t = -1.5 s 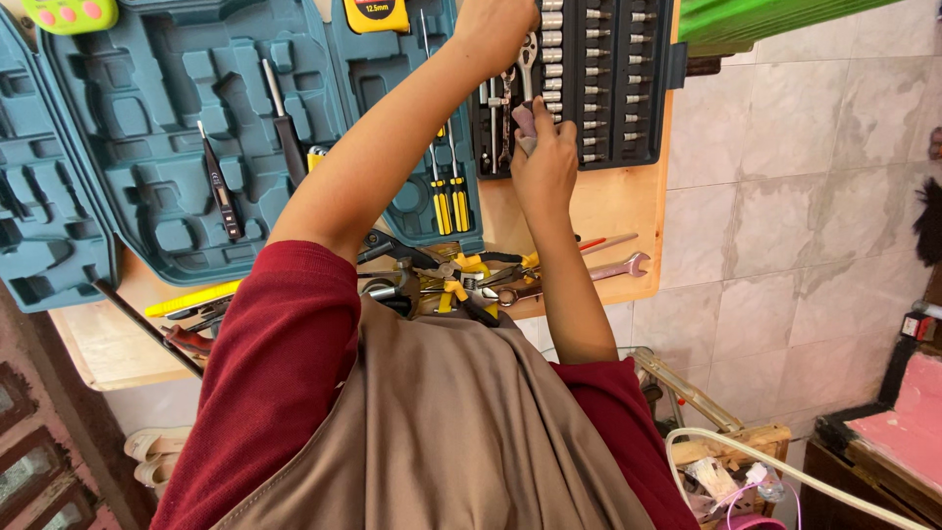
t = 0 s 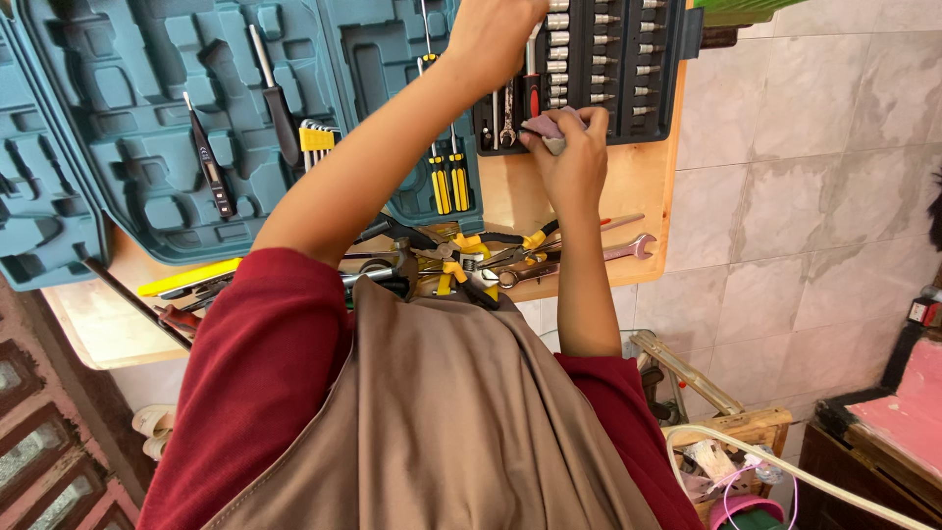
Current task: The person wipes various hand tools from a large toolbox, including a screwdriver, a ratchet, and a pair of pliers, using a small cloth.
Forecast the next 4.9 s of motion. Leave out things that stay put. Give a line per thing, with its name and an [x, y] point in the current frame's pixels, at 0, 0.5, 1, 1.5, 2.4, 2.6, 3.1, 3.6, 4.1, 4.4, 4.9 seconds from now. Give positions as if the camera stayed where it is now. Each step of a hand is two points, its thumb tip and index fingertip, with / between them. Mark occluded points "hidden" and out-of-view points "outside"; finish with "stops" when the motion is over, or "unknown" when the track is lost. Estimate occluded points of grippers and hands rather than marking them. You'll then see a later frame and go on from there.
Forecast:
small purple-grey cloth: [546, 130] [546, 130] [557, 126] [538, 84] [576, 151] [575, 159] [540, 140] [508, 115] [538, 110] [547, 117] [571, 131]
ratchet with red and black handle: [531, 74] [526, 93] stops
short chrome socket extension: [486, 135] [503, 131] [520, 127] [480, 83] hidden hidden [485, 91] [483, 101] [487, 89] [489, 80] [494, 68]
left hand: [519, 35]/[541, 13] [516, 141]/[514, 131] [516, 140]/[509, 124] [469, 96]/[459, 88] [473, 106]/[472, 97] [477, 106]/[475, 90] [475, 85]/[470, 77] [475, 103]/[470, 92] [476, 111]/[484, 111] [475, 109]/[482, 108] [491, 67]/[498, 66]
right hand: [525, 138]/[546, 121] [529, 139]/[546, 124] [541, 130]/[556, 120] [535, 93]/[541, 51] [567, 154]/[571, 115] [568, 165]/[570, 126] [527, 143]/[534, 116] [494, 123]/[508, 111] [514, 122]/[533, 104] [523, 123]/[544, 110] [549, 130]/[561, 114]

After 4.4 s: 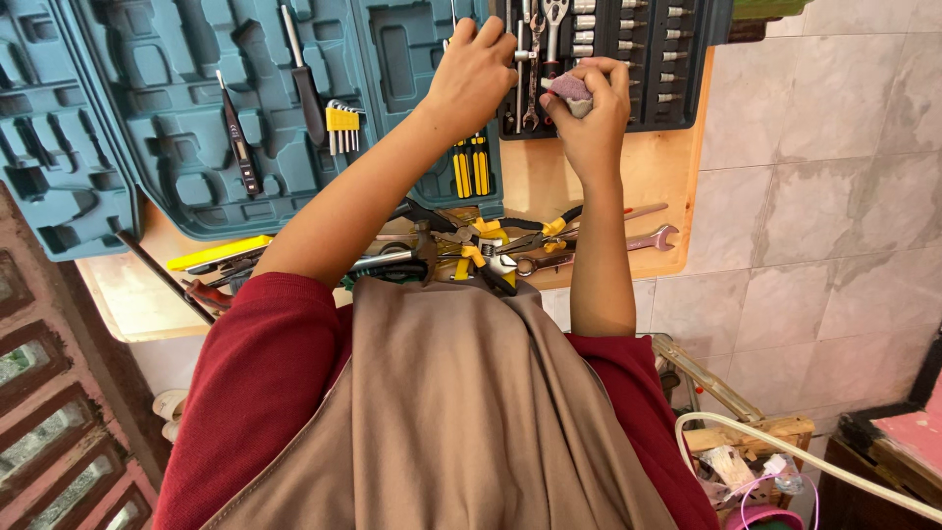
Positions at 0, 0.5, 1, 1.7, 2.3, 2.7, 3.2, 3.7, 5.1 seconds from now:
small purple-grey cloth: [570, 91] [594, 105] [584, 110] [546, 59] [546, 74] [543, 73] [544, 77] [530, 79] [585, 101]
left hand: [496, 84]/[503, 83] [514, 39]/[521, 37] unknown
right hand: [545, 97]/[566, 84] [571, 104]/[584, 87] [567, 112]/[575, 89] [531, 68]/[537, 50] [529, 86]/[529, 67] [531, 85]/[533, 68] [534, 87]/[538, 67] [517, 86]/[523, 57] [566, 100]/[585, 79]

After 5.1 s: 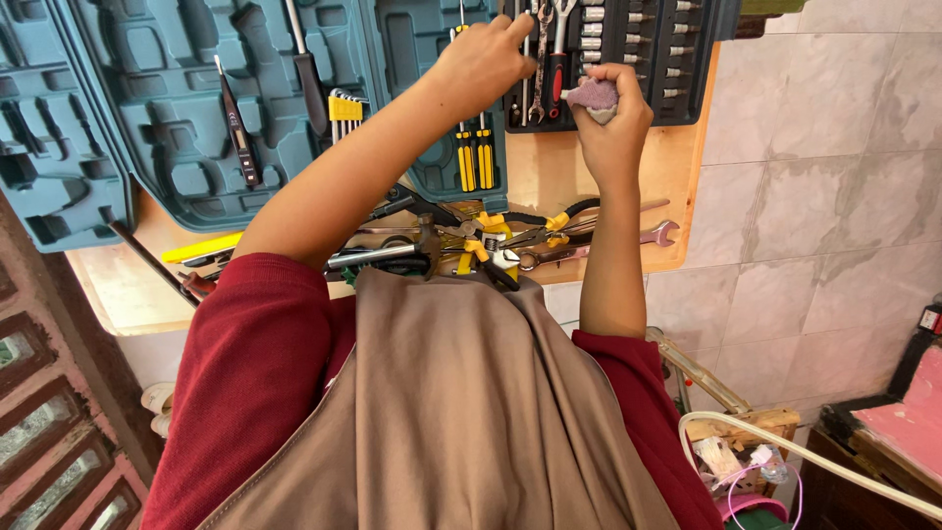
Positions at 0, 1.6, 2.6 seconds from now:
small purple-grey cloth: [592, 97] [600, 193] [590, 175]
right hand: [572, 96]/[593, 75] [580, 188]/[592, 179] [569, 173]/[582, 162]

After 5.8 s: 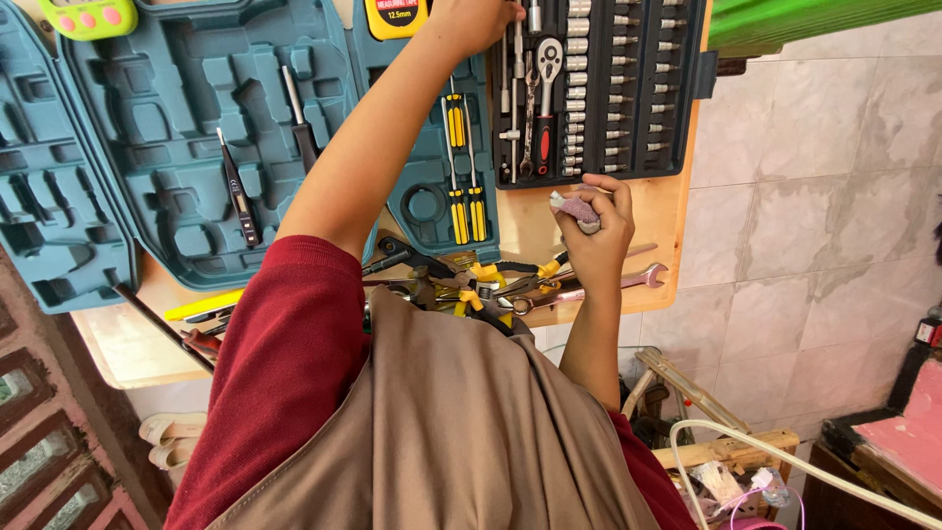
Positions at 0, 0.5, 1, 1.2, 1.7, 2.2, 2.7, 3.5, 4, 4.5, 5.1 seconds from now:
small purple-grey cloth: [577, 211] [576, 210] [577, 203] [580, 205] [588, 183] [597, 188] [597, 183] [616, 177] [613, 168] [583, 48] [560, 11]
right hand: [556, 207]/[570, 197] [556, 207]/[568, 196] [556, 203]/[568, 192] [559, 200]/[571, 190] [569, 179]/[581, 174] [573, 184]/[586, 175] [575, 178]/[586, 169] [591, 171]/[605, 163] [587, 162]/[601, 152] [557, 55]/[574, 34] [551, 18]/[547, 4]

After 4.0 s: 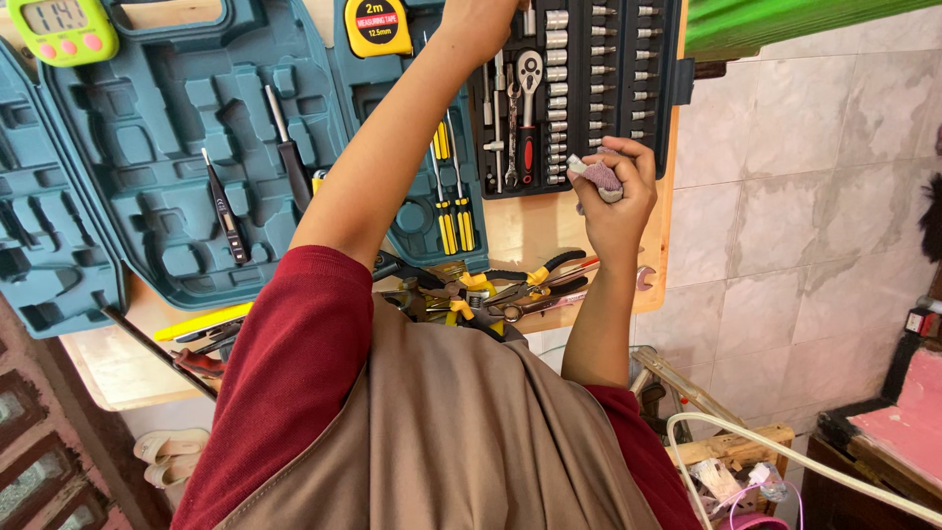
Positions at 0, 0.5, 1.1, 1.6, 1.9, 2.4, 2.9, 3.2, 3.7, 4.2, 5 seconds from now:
small purple-grey cloth: [598, 177] [565, 58] [541, 22] [678, 143] [605, 271] [603, 320] [581, 324] [588, 326] [621, 370] [542, 372] [569, 340]
small thin metal wrench: hidden hidden hidden hidden hidden hidden hidden hidden [584, 345] [495, 352] [517, 362]
right hand: [572, 171]/[585, 161] [539, 66]/[555, 45] [532, 29]/[528, 16] [654, 140]/[661, 111] [592, 277]/[588, 258] [591, 321]/[596, 308] [564, 328]/[583, 320] [572, 322]/[589, 316] [603, 367]/[611, 360] [521, 373]/[523, 364] [560, 335]/[565, 310]

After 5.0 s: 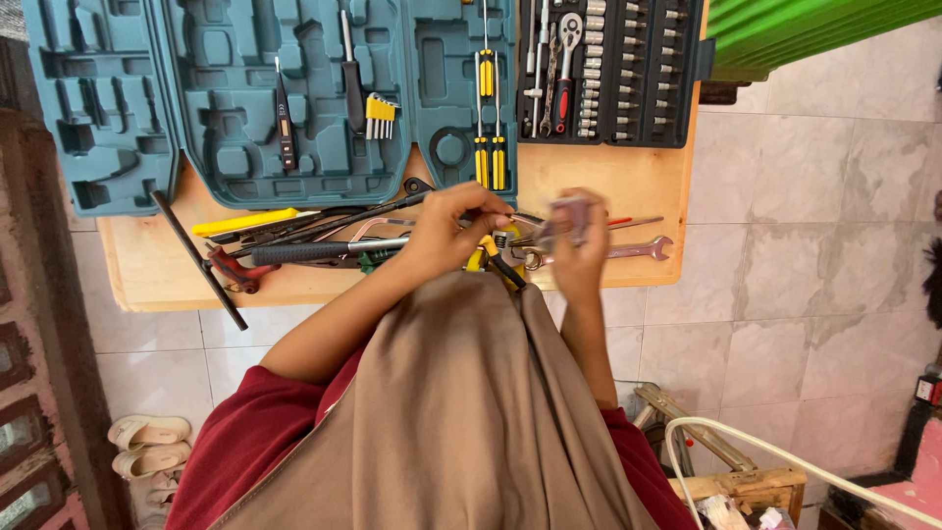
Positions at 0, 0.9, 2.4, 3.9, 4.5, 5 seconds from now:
small purple-grey cloth: [567, 221] [524, 228] [537, 210] [560, 204] [520, 226] [501, 205]
small thin metal wrench: [518, 224] [514, 212] [516, 192] [515, 206] [502, 203] [469, 211]
left hand: [501, 219]/[501, 210] [503, 209]/[508, 201] [504, 189]/[501, 180] [510, 211]/[501, 224] [492, 216]/[492, 213] [458, 214]/[460, 206]
right hand: [559, 208]/[564, 195] [556, 231]/[543, 194] [529, 200]/[542, 183] [538, 199]/[581, 193] [492, 229]/[503, 203] [474, 219]/[473, 200]

